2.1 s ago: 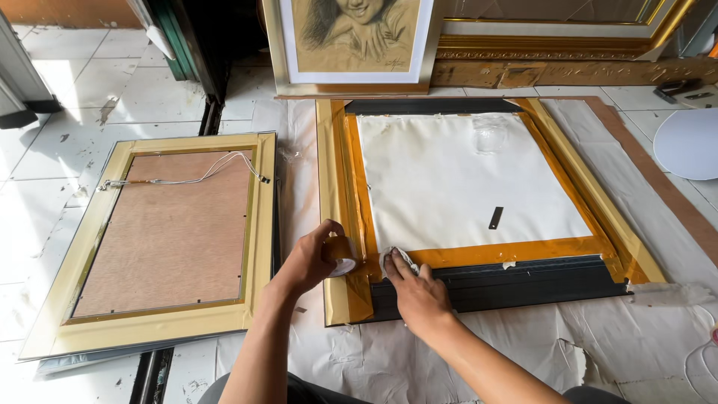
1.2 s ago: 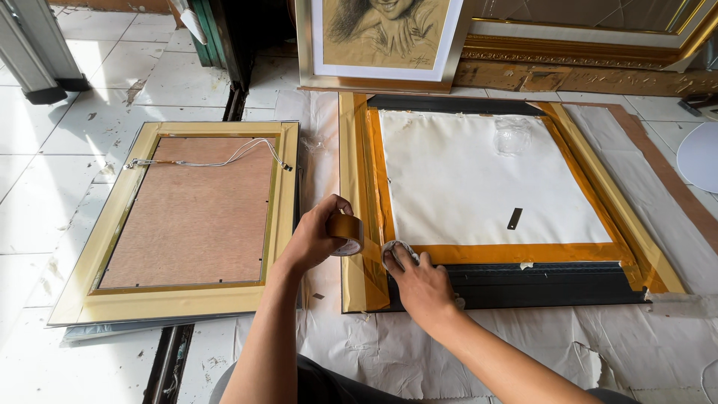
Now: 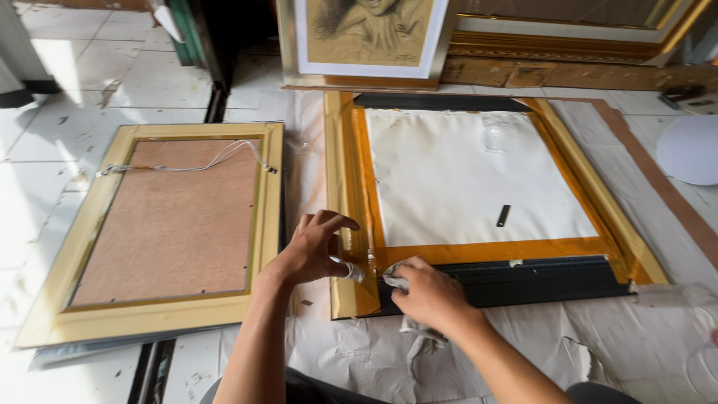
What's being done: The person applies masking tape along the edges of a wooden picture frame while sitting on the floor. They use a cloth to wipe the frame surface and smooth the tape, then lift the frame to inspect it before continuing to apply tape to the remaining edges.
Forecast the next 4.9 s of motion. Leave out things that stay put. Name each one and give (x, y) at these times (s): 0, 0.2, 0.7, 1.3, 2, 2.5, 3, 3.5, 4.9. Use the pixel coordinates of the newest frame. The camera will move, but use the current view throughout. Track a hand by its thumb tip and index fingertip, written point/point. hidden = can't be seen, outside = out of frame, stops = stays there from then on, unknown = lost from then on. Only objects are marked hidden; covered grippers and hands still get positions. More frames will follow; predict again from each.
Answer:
brown tape roll: (339, 249) (321, 250) (321, 250) (333, 246) (336, 246) (333, 227) (379, 248) (387, 257) (434, 279)
gray cloth rag: (413, 309) (464, 290) (464, 290) (464, 290) (464, 290) (464, 290) (497, 361) (451, 201) (440, 188)
small metal cutter blade: (504, 215) (504, 215) (476, 215) (365, 254) (359, 260) (395, 277) (452, 270) (466, 118) hidden
left hand: (342, 275)/(358, 233) (417, 252)/(421, 213) (415, 256)/(425, 217) (336, 260)/(348, 233) (337, 262)/(349, 233) (337, 248)/(344, 215) (378, 271)/(373, 250) (377, 283)/(388, 265) (437, 310)/(427, 300)
right hand: (394, 291)/(395, 276) (453, 231)/(463, 257) (473, 226)/(482, 218) (366, 270)/(371, 256) (368, 268)/(365, 257) (406, 285)/(404, 279) (460, 278)/(459, 279) (473, 124)/(473, 133) (464, 235)/(435, 253)

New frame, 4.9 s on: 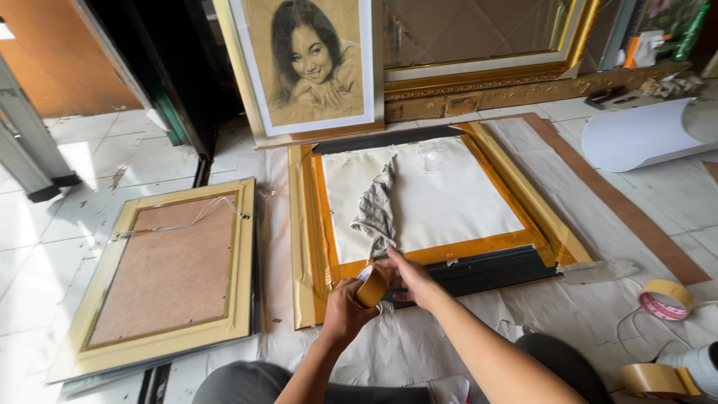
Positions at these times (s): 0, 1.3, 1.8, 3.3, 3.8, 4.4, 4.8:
brown tape roll: (371, 285) (376, 279) (381, 275) (381, 277) (378, 287) (286, 298) (275, 313)
left hand: (375, 310)/(363, 303) (390, 290)/(380, 281) (396, 287)/(385, 277) (396, 289)/(386, 276) (384, 292)/(380, 279) (289, 310)/(298, 290) (286, 309)/(295, 295)
right hand: (389, 245)/(375, 265) (549, 252)/(558, 241) (550, 249)/(559, 243) (545, 243)/(561, 244) (530, 257)/(539, 248) (524, 263)/(540, 248) (522, 263)/(541, 247)

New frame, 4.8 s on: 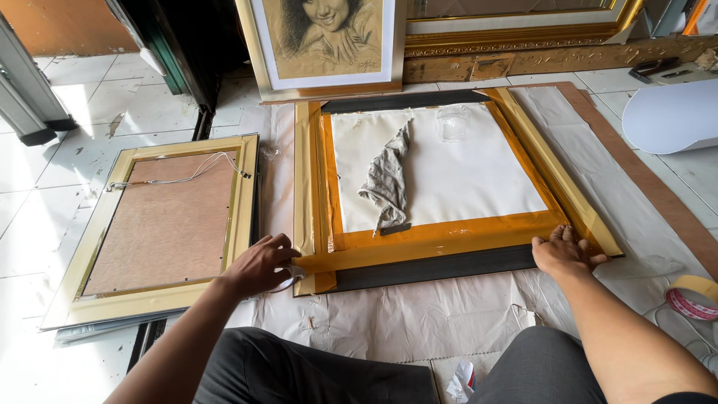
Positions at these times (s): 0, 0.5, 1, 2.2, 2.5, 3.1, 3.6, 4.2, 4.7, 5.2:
brown tape roll: (280, 273) (282, 265) (272, 257) stops
gray cloth rag: (387, 181) (387, 181) (387, 181) (383, 246) (365, 256) (432, 250) (479, 248) (508, 225) (549, 239) (509, 251)
left hand: (291, 270)/(302, 256) (297, 264)/(302, 229) (302, 254)/(308, 243) (347, 309)/(332, 267) (345, 308)/(331, 268) (421, 275)/(422, 232) (432, 289)/(428, 236) (428, 291)/(427, 236) (423, 295)/(427, 238) (428, 292)/(426, 238)
right hand: (542, 238)/(563, 223) (543, 239)/(564, 223) (501, 220)/(524, 206) (392, 239)/(398, 245) (384, 273)/(368, 246) (437, 263)/(432, 242) (482, 251)/(490, 234) (516, 209)/(504, 220) (541, 245)/(549, 232) (507, 261)/(506, 242)

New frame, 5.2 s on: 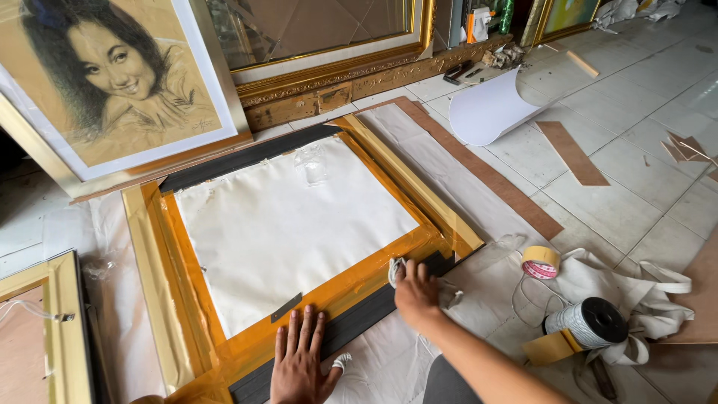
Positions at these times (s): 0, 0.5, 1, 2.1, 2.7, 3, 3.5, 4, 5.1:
brown tape roll: (148, 401) (148, 401) outside (170, 393) (171, 389) (167, 390) (163, 390) (165, 388) (172, 382)
gray cloth rag: (406, 275) (360, 314) (323, 361) outside outside outside outside outside outside
small metal cutter blade: (286, 307) (286, 307) (286, 307) (286, 307) (286, 307) (286, 307) (286, 307) (286, 307) (222, 341)
left hand: (344, 364)/(321, 313) (344, 374)/(320, 319) outside outside outside/(118, 402) outside/(116, 397) outside/(112, 398) outside/(111, 399) outside/(127, 396)
right hand: (407, 289)/(400, 269) (353, 317)/(350, 295) (305, 356)/(296, 323) (253, 388)/(228, 372) (221, 393)/(205, 386) outside/(201, 399) (227, 403)/(215, 397) (219, 384)/(209, 375) (220, 331)/(214, 336)

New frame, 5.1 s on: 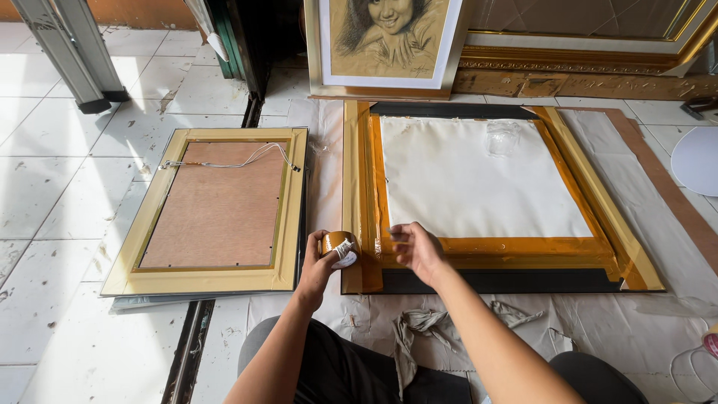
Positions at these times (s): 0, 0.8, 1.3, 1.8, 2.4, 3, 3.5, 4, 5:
brown tape roll: (340, 249) (342, 249) (344, 251) (342, 249) (322, 244) (367, 266) (362, 253) (364, 253) (401, 276)
gray cloth rag: (429, 330) (429, 330) (429, 330) (429, 330) (429, 330) (425, 288) (422, 164) (408, 204) (408, 204)
small metal cutter blade: (399, 236) (369, 253) (369, 255) (368, 256) (380, 283) (414, 248) (483, 155) (420, 224) (422, 232)
left hand: (346, 248)/(334, 235) (347, 248)/(336, 236) (348, 249)/(337, 235) (348, 248)/(337, 234) (329, 241)/(316, 243) (368, 290)/(368, 278) (364, 280)/(370, 274) (360, 281)/(361, 273) (398, 304)/(397, 292)
right hand: (401, 228)/(392, 230) (370, 260)/(378, 260) (371, 262)/(374, 255) (371, 266)/(373, 257) (389, 293)/(388, 285) (412, 262)/(416, 259) (476, 150)/(474, 157) (416, 224)/(416, 222) (405, 297)/(417, 268)

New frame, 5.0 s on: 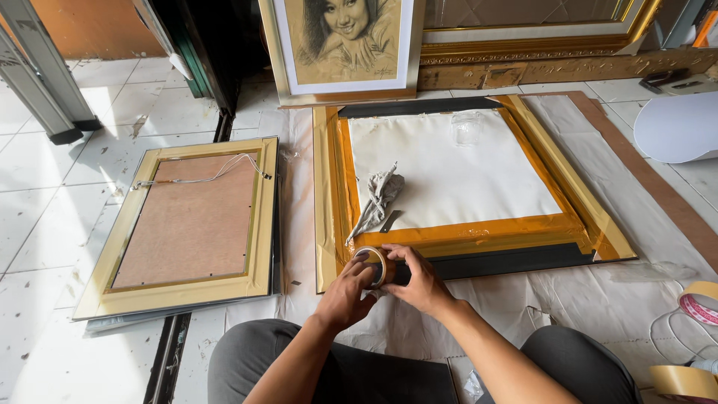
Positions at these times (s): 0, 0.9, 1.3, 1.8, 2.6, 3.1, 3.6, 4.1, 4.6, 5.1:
brown tape roll: (374, 267) (380, 275) (377, 271) (378, 271) (376, 272) (381, 278) (380, 275) (381, 277) (383, 269) (363, 257)
left hand: (373, 296)/(370, 283) (376, 303)/(370, 298) (374, 300)/(368, 295) (375, 302)/(369, 295) (372, 301)/(371, 293) (379, 305)/(375, 300) (376, 303)/(371, 297) (380, 306)/(376, 299) (378, 299)/(379, 287) (359, 267)/(359, 240)
right hand: (379, 288)/(388, 257) (383, 298)/(389, 254) (385, 292)/(390, 240) (397, 271)/(394, 241) (408, 260)/(401, 249) (402, 265)/(398, 242) (402, 261)/(398, 240) (402, 265)/(400, 251) (401, 258)/(399, 257) (591, 233)/(593, 237)

